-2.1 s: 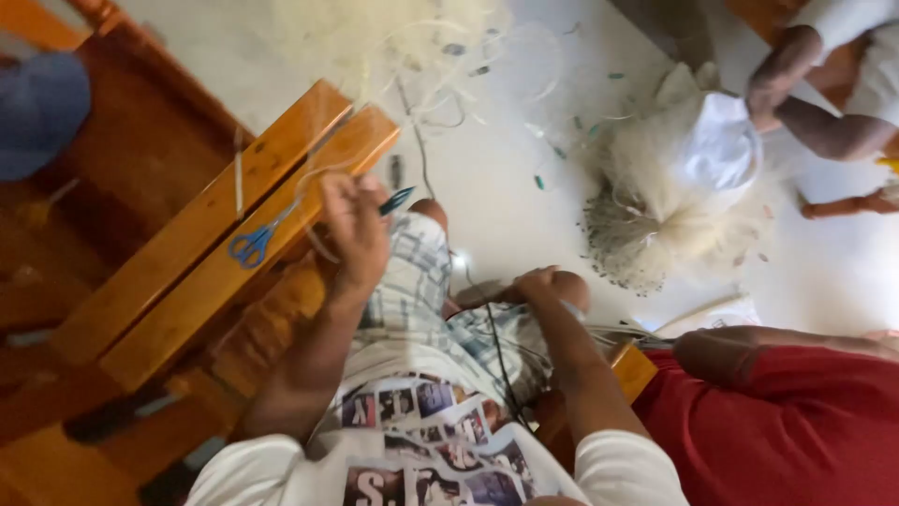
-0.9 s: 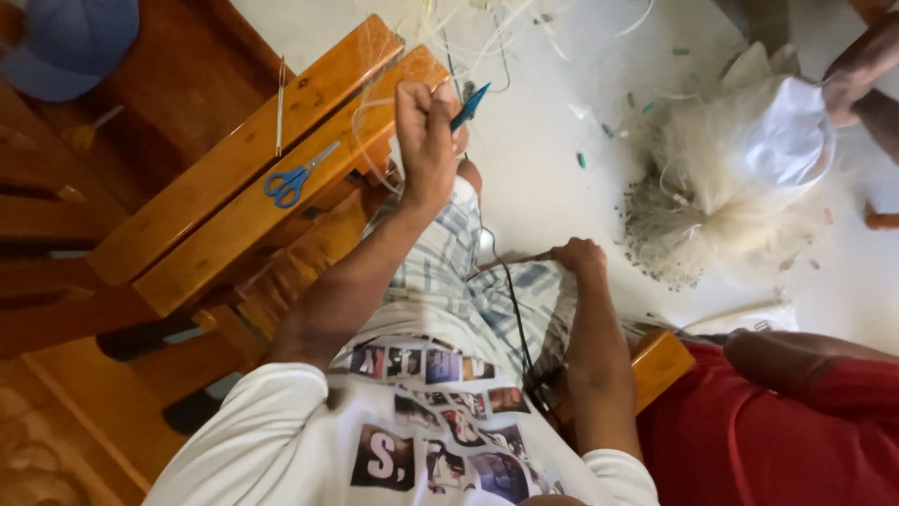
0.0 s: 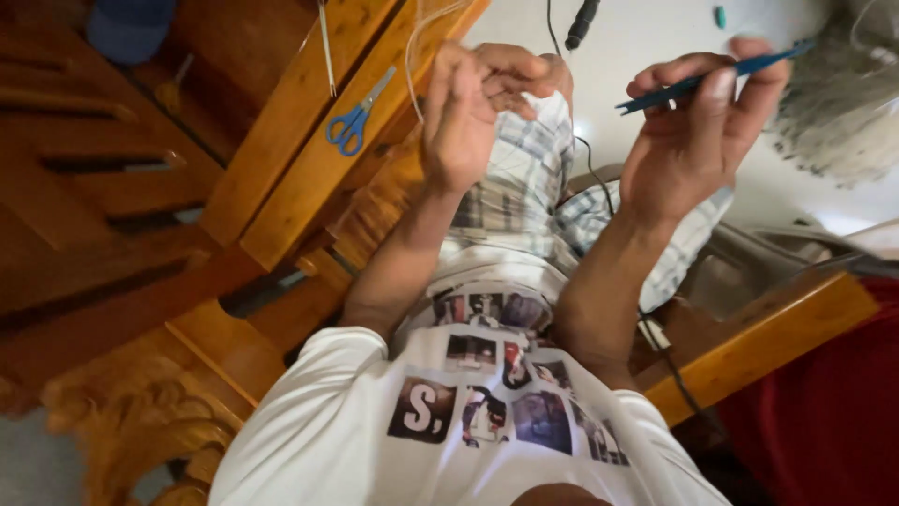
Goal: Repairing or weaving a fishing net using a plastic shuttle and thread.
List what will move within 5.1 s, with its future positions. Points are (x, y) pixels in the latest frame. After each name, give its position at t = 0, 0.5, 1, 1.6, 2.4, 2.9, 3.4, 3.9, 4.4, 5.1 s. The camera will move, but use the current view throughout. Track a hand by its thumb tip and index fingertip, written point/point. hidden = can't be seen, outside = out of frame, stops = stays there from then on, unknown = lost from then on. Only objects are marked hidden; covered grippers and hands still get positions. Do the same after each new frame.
blue plastic netting shuttle: (714, 77) (599, 116) (662, 63) (659, 99) (653, 130) (565, 117) (611, 75) (657, 92) (643, 95) (662, 97)
clear nylon fishing net with edge cord: (435, 28) (485, 14) (499, 12) (465, 50) (492, 70) (500, 82) (482, 80) (407, 42) (370, 41) (435, 49)
dark oblong net float: (582, 22) (577, 26) (565, 28) hidden hidden hidden hidden (609, 88) (605, 88) (624, 87)
left hand: (465, 75)/(481, 79) (527, 129)/(496, 36) (526, 123)/(531, 116) (552, 156)/(542, 83) (522, 122)/(522, 113) (502, 117)/(503, 117) (459, 85)/(449, 66) (421, 57)/(450, 28) (406, 68)/(432, 59) (402, 58)/(451, 33)
right hand: (730, 78)/(744, 46) (574, 108)/(573, 102) (749, 47)/(728, 23) (725, 102)/(659, 82) (749, 114)/(713, 138) (511, 113)/(534, 95) (566, 69)/(573, 59) (632, 112)/(629, 105) (627, 110)/(624, 105) (641, 113)/(639, 106)

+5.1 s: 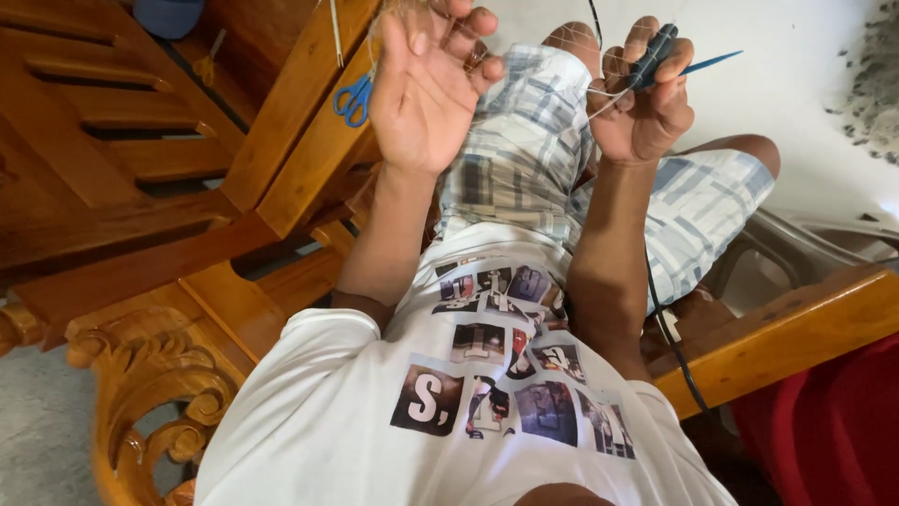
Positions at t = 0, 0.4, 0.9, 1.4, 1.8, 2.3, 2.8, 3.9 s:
blue plastic netting shuttle: (695, 66) (683, 56) (670, 44) (609, 35) (613, 42) (604, 32) (595, 22) (505, 50)
clear nylon fishing net with edge cord: (435, 21) (418, 9) (416, 10) (471, 18) (449, 32) outside outside outside
dark oblong net float: (652, 56) (636, 45) (618, 3) hidden hidden hidden hidden hidden
left hand: (396, 33)/(447, 3) (442, 24)/(420, 14) (438, 11)/(406, 14) (501, 32)/(465, 32) (515, 36)/(473, 22) (511, 7)/(472, 9) (515, 44)/(469, 30) (513, 65)/(472, 41)
right hand: (670, 85)/(668, 78) (657, 72)/(656, 66) (636, 45)/(642, 34) (532, 34)/(544, 19) (545, 12)/(569, 20) outside (569, 16)/outside (474, 138)/(466, 136)

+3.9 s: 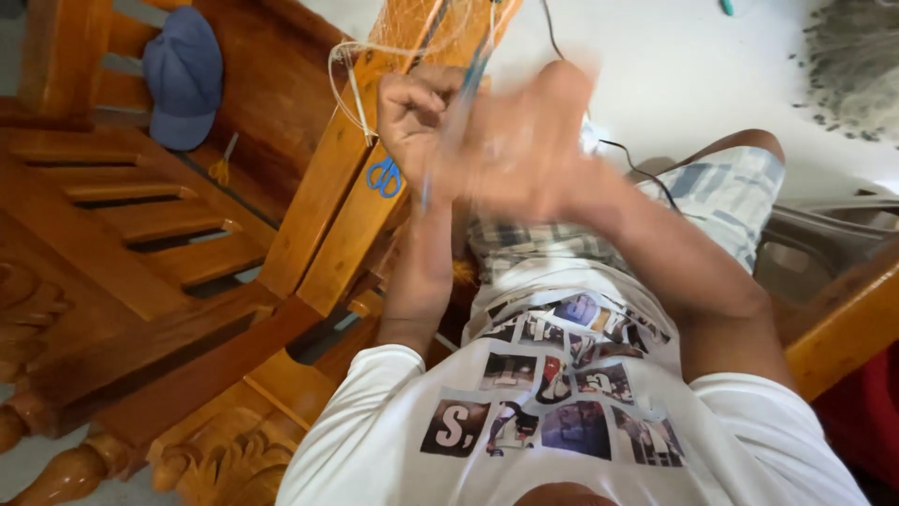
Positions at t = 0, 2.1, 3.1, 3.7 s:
blue plastic netting shuttle: (464, 98) hidden (560, 112) (516, 159)
clear nylon fishing net with edge cord: (419, 35) (387, 84) (427, 97) (394, 144)
left hand: (470, 115)/(429, 104) (466, 97)/(430, 103) (456, 136)/(430, 133) (426, 192)/(393, 198)
right hand: (452, 181)/(447, 179) (586, 117)/(587, 105) (499, 78)/(502, 83) (454, 130)/(456, 133)

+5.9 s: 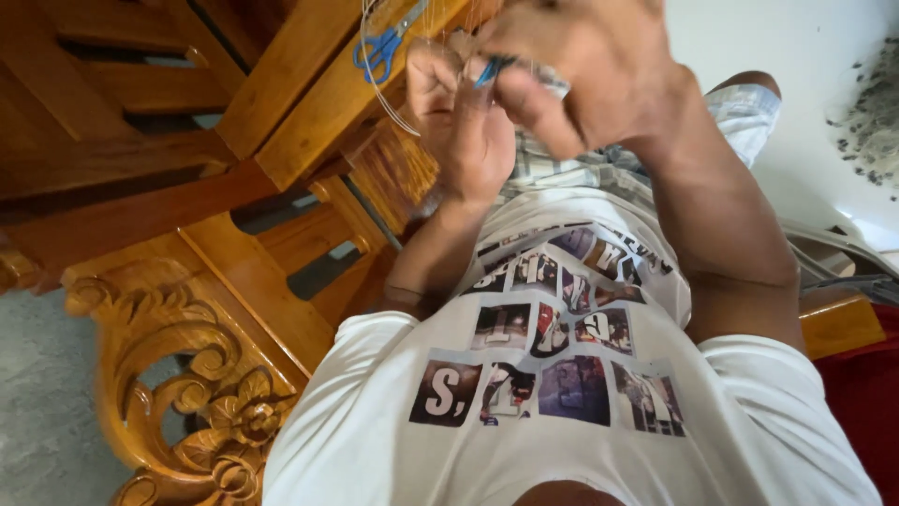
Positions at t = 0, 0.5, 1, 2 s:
blue plastic netting shuttle: (500, 67) (489, 12) (498, 24) (550, 139)
clear nylon fishing net with edge cord: (428, 25) outside outside (447, 23)
left hand: (483, 84)/(463, 90) (430, 62)/(493, 27) (478, 24)/(454, 41) (447, 54)/(437, 61)
right hand: (501, 73)/(484, 34) (515, 154)/(527, 125) (524, 72)/(534, 51) (525, 104)/(528, 76)

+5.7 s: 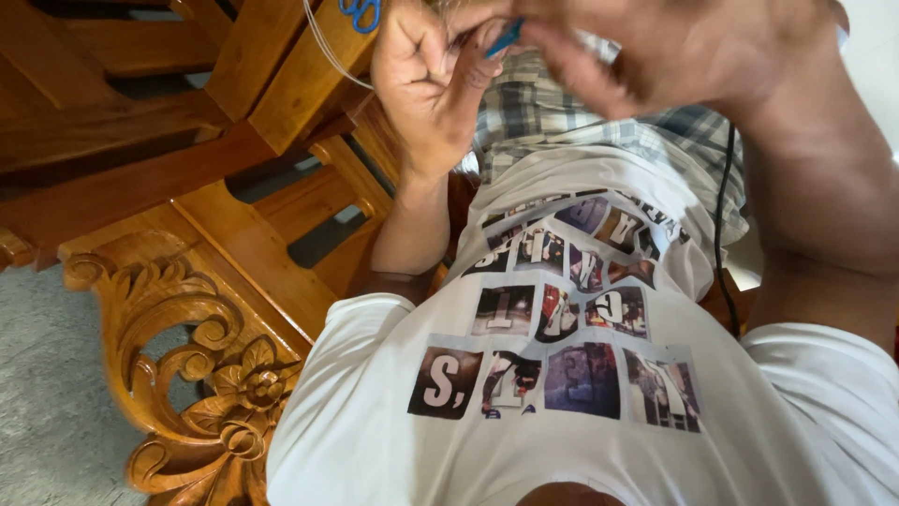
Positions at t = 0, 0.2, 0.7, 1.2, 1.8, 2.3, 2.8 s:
blue plastic netting shuttle: (506, 37) (524, 27) (471, 192) (563, 120) (594, 60) (590, 59) (631, 16)
clear nylon fishing net with edge cord: (435, 14) (434, 11) (436, 6) (433, 3) (451, 4) (446, 1) (449, 10)
left hand: (499, 52)/(441, 61) (498, 65)/(442, 69) (485, 58)/(426, 64) (470, 67)/(390, 78) (417, 50)/(384, 59) (436, 65)/(388, 64) (494, 62)/(435, 71)
right hand: (532, 38)/(521, 35) (508, 69)/(480, 65) (434, 211)/(418, 245) (525, 223)/(551, 83) (604, 70)/(587, 43) (608, 51)/(589, 40) (638, 28)/(602, 16)

